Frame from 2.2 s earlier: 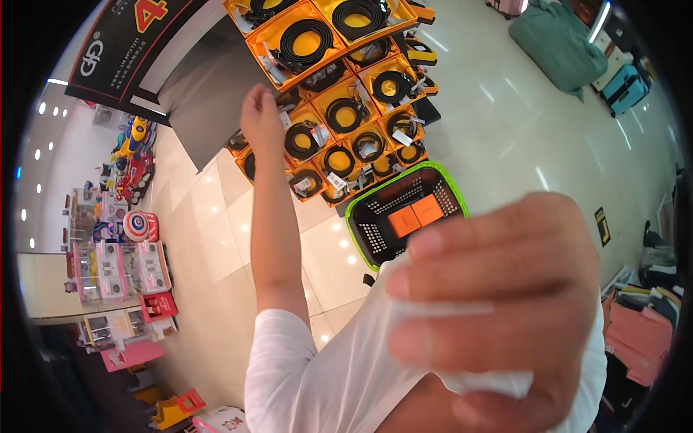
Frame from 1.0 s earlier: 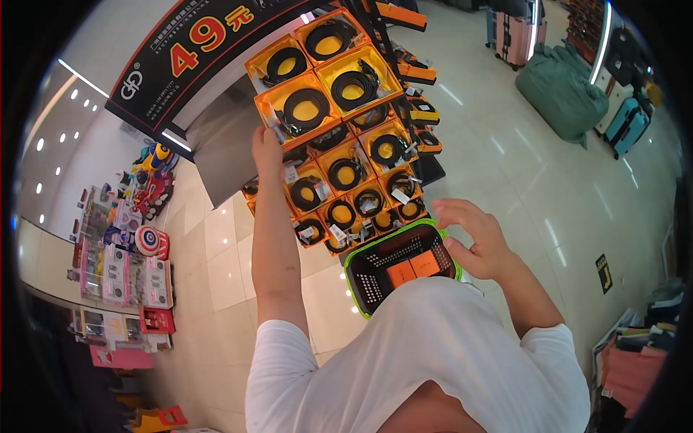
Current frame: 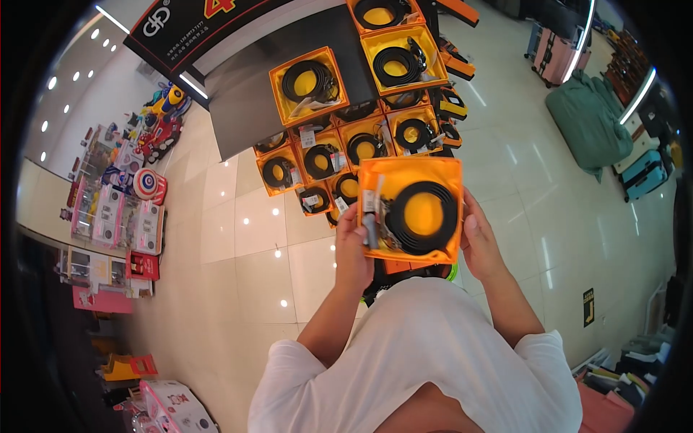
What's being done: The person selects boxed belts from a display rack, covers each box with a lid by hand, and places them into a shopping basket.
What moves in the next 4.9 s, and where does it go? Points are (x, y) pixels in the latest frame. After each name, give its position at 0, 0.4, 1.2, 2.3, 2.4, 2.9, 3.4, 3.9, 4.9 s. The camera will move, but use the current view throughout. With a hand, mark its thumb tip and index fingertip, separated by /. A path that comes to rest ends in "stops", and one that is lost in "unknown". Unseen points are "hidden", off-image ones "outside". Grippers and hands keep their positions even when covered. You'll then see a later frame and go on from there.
orange box with coiled black belt: (410, 210) (430, 227) (425, 228) (428, 227) (427, 228) (436, 228) (448, 218) (441, 239) (432, 245)
orange box lid with black lettering: hidden hidden hidden hidden hidden hidden (393, 237) (373, 181) (430, 244)
left hand: (361, 228)/(359, 203) (371, 229)/(388, 216) (374, 227)/(395, 219) (378, 224)/(404, 220) (380, 224)/(405, 219) (385, 229)/(407, 227) (382, 227)/(404, 223) (360, 230)/(346, 207) (395, 240)/(377, 213)
right hand: (466, 215)/(456, 190) (468, 225)/(465, 196) (468, 224)/(466, 202) (473, 221)/(472, 202) (473, 221)/(472, 202) (483, 218)/(477, 199) (497, 210)/(491, 193) (479, 221)/(472, 210) (474, 228)/(465, 216)

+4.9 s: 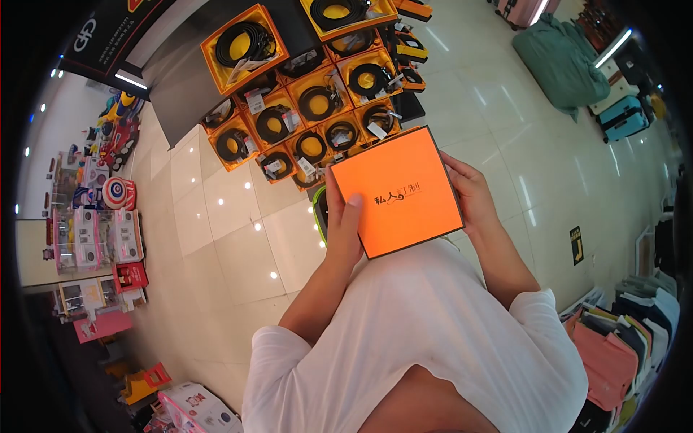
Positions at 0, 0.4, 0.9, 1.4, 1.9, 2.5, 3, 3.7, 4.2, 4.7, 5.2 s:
orange box with coiled black belt: (398, 194) (389, 191) (388, 194) (387, 189) (385, 188) (392, 207) (387, 212) (397, 206) (401, 203) hidden hidden
orange box lid with black lettering: (396, 193) (388, 189) (387, 193) (386, 187) (384, 186) (393, 204) (389, 206) (400, 202) (403, 199) (409, 198) (409, 198)
left hand: (355, 193)/(333, 167) (343, 190)/(326, 165) (349, 194)/(328, 165) (360, 201)/(359, 185) (351, 199)/(352, 184) (370, 214)/(373, 210) (379, 214)/(377, 214) (389, 205)/(387, 205) (391, 201)/(391, 205) (369, 224)/(369, 221) (216, 98)/(206, 97)
right hand: (445, 169)/(433, 157) (448, 168)/(430, 156) (437, 189)/(430, 159) (435, 183)/(437, 152) (423, 187)/(422, 165) (428, 200)/(429, 196) (439, 256)/(443, 253) (434, 261)/(435, 255) (430, 261)/(431, 255) (428, 251)/(430, 248) (449, 226)/(452, 219)

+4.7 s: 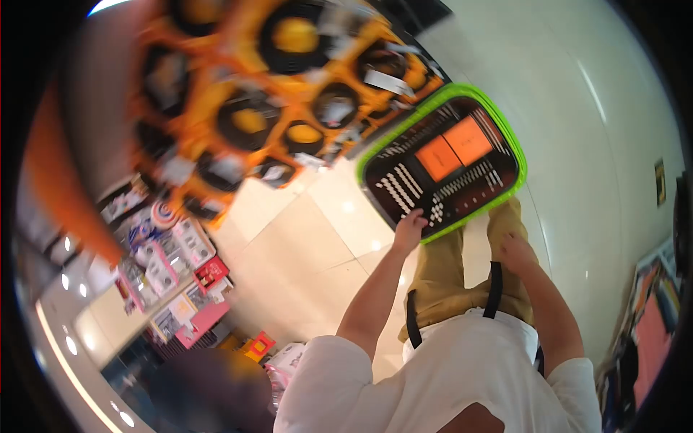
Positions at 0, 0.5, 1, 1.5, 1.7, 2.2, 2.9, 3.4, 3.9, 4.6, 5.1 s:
orange box with coiled black belt: (78, 199) (78, 199) (78, 199) (68, 284) (158, 359) (340, 422) (358, 419) (361, 396) (366, 391) (365, 383) (370, 383)
left hand: (419, 217)/(420, 209) (111, 293)/(108, 276) (91, 246)/(104, 230) (102, 326)/(104, 300) (180, 382)/(166, 350) outside/(282, 392) (282, 426)/(289, 382) (287, 393)/(304, 353) (290, 378)/(322, 358) (313, 366)/(349, 355) (311, 365)/(347, 348)
right hand: (503, 250)/(505, 241) (531, 247)/(536, 227) (550, 243)/(556, 236) (514, 257)/(512, 229) outside outside outside outside outside outside outside

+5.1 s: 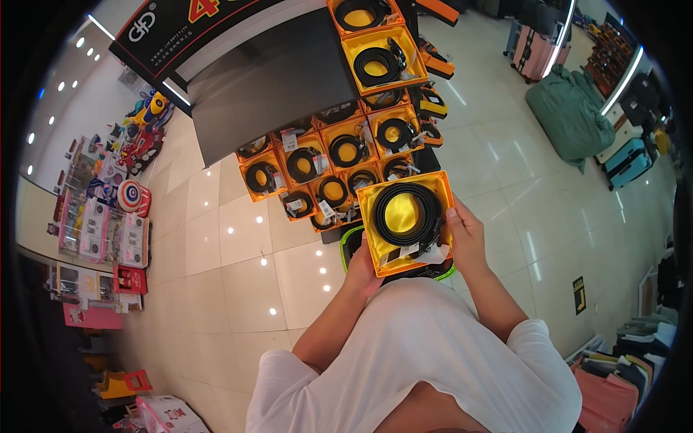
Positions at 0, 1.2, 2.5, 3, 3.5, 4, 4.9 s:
orange box with coiled black belt: (408, 223) (419, 241) (408, 240) (408, 235) (404, 231) (396, 224) (397, 229)
orange box lid with black lettering: hidden (418, 235) (405, 239) (407, 233) (403, 229) (395, 222) (397, 228)
left hand: (365, 233)/(388, 228) (394, 288)/(402, 256) (362, 222)/(366, 206) (374, 223)/(363, 203) (382, 239)/(367, 212) (375, 235)/(345, 205) (360, 237)/(364, 219)
right hand: (450, 210)/(443, 192) (447, 218)/(436, 206) (453, 217)/(431, 209) (444, 226)/(436, 205) (436, 226)/(432, 205) (431, 224)/(431, 199) (444, 194)/(431, 187)

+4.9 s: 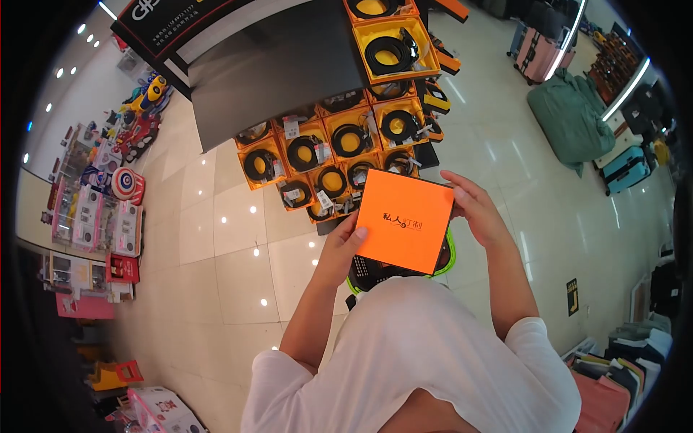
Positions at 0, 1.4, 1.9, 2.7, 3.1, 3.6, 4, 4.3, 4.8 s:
orange box with coiled black belt: (405, 222) (379, 260) (389, 251) hidden hidden hidden hidden hidden hidden
orange box lid with black lettering: (404, 221) (379, 260) (389, 252) stops
yellow-lined box with black belt: (395, 51) (395, 51) (395, 51) (395, 51) (395, 51) (395, 50) (397, 47) (388, 58) (463, 184)
left hand: (368, 229)/(370, 210) (373, 263)/(371, 268) (385, 255)/(382, 256) (415, 227)/(416, 225) (363, 69)/(352, 60) (366, 61)/(361, 65) (367, 54)/(365, 54) (349, 72)/(352, 63) (419, 198)/(413, 177)
right hand: (455, 188)/(440, 180) (427, 310)/(434, 307) (427, 316)/(432, 310) (457, 277)/(460, 285) (474, 270)/(477, 274) (480, 282)/(481, 284) (479, 273)/(480, 275) (482, 251)/(479, 252) (503, 197)/(496, 173)

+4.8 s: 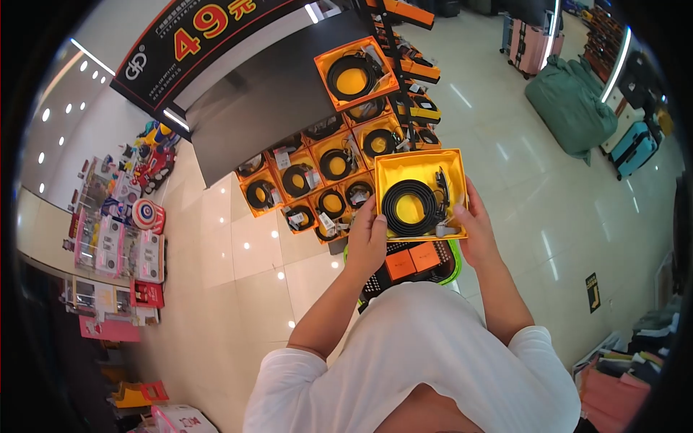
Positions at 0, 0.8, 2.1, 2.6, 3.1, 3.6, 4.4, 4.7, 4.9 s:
yellow-lined box with black belt: (421, 195) (420, 216) (409, 220) (392, 228) (397, 229) (396, 235) (392, 239) stops
left hand: (378, 214)/(373, 195) (239, 326)/(276, 211) (354, 230)/(354, 210) (340, 234)/(345, 219) (363, 243)/(349, 216) (345, 239)/(348, 214) (343, 246)/(341, 224) (343, 246)/(344, 228) (345, 247)/(346, 229)
right hand: (459, 203)/(459, 178) (464, 215)/(455, 192) (456, 221)/(449, 192) (438, 219)/(434, 195) (433, 210)/(431, 199) (434, 212)/(430, 202) (431, 217)/(427, 204) stops

